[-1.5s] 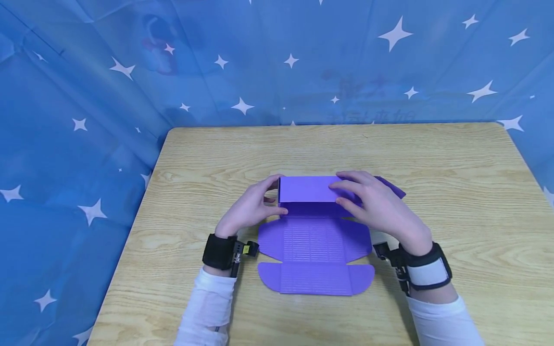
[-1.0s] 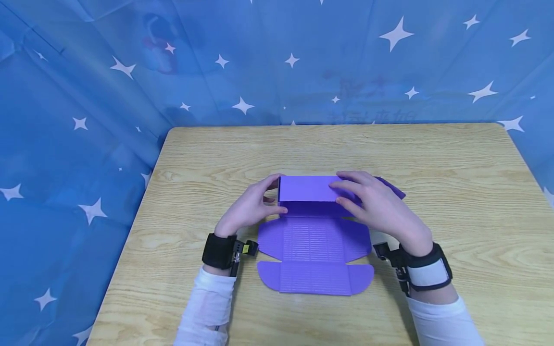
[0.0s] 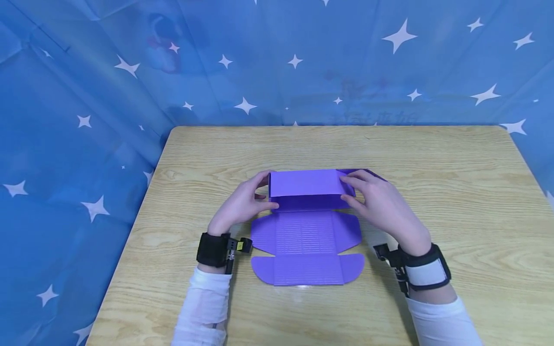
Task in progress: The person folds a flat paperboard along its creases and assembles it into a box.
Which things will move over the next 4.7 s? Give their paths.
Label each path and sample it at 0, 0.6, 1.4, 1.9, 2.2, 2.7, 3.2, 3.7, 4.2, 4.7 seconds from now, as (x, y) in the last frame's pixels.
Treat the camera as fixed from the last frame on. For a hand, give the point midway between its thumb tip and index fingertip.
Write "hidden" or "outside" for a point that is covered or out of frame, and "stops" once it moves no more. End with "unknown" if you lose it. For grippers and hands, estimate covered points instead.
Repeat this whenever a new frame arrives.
right hand: (340, 186) (333, 189) (340, 192) (346, 202) (345, 202) (338, 199) (337, 204) (338, 204) (341, 199) (353, 182)

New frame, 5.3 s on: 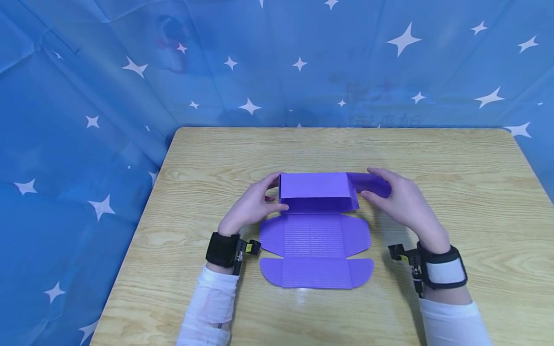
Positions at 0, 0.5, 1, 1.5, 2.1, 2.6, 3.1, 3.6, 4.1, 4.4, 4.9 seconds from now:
right hand: (363, 180) (366, 194) (360, 208) (355, 209) (354, 210) (353, 216) (345, 204) (333, 201) (334, 198) (339, 195) (348, 190)

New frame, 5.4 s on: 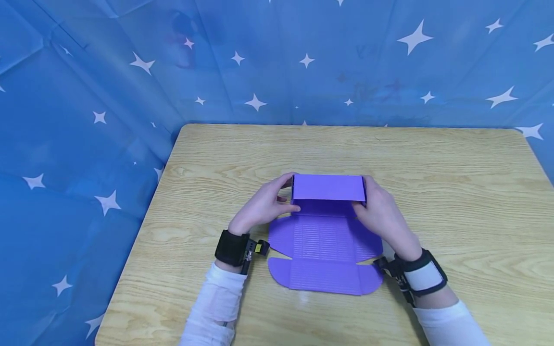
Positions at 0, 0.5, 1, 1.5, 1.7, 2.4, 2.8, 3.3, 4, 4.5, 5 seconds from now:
left hand: (298, 190) (299, 191) (299, 192) (299, 191) (299, 191) (296, 190) (300, 183) (303, 188) (305, 173) (304, 178) (297, 190)
right hand: (357, 189) (350, 193) (353, 200) (353, 199) (353, 199) (368, 217) (370, 218) (369, 202) (383, 203) (387, 212) (372, 180)

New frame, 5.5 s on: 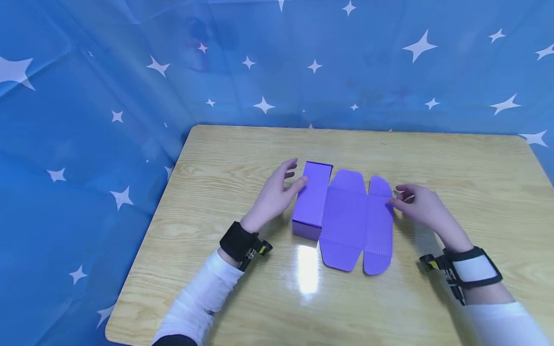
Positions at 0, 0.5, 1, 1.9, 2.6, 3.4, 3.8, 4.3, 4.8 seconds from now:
purple paperboard box: (328, 205) (327, 206) (334, 207) (337, 209) (337, 207) (338, 207) (338, 206) (339, 199) (339, 186)
left hand: (301, 169) (310, 165) (299, 184) (306, 183) (305, 200) (288, 186) (288, 188) (288, 171) (288, 166)
right hand: (389, 195) (387, 218) (377, 190) (395, 216) (370, 170) (381, 194) (379, 194) (388, 172) (392, 163)

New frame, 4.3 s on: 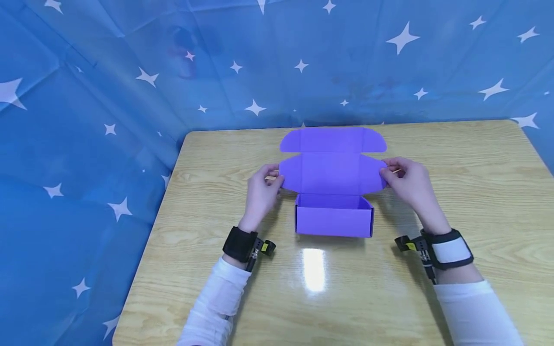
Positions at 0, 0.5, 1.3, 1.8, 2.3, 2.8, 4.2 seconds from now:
purple paperboard box: (333, 195) (332, 183) (326, 182) stops
right hand: (379, 166) (382, 157) (377, 160) (374, 161) (370, 162) (366, 165) (359, 167)

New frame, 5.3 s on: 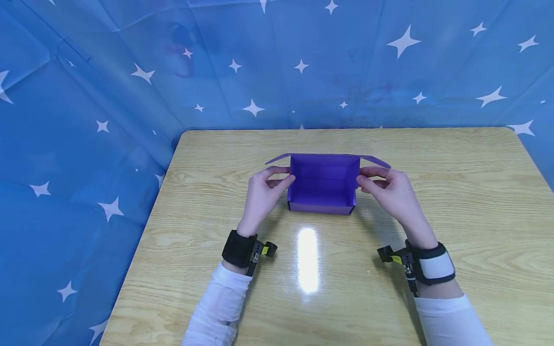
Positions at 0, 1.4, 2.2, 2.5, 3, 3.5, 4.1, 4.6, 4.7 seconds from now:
purple paperboard box: (323, 184) (323, 184) (321, 185) (321, 186) (322, 189) (323, 189) (323, 190) (324, 194) (324, 195)
left hand: (291, 175) (296, 144) (305, 158) (305, 162) (307, 175) (308, 177) (311, 187) (311, 193) unknown
right hand: (356, 175) (350, 143) (341, 158) (340, 162) (338, 171) (338, 176) (336, 184) (335, 192) (335, 193)

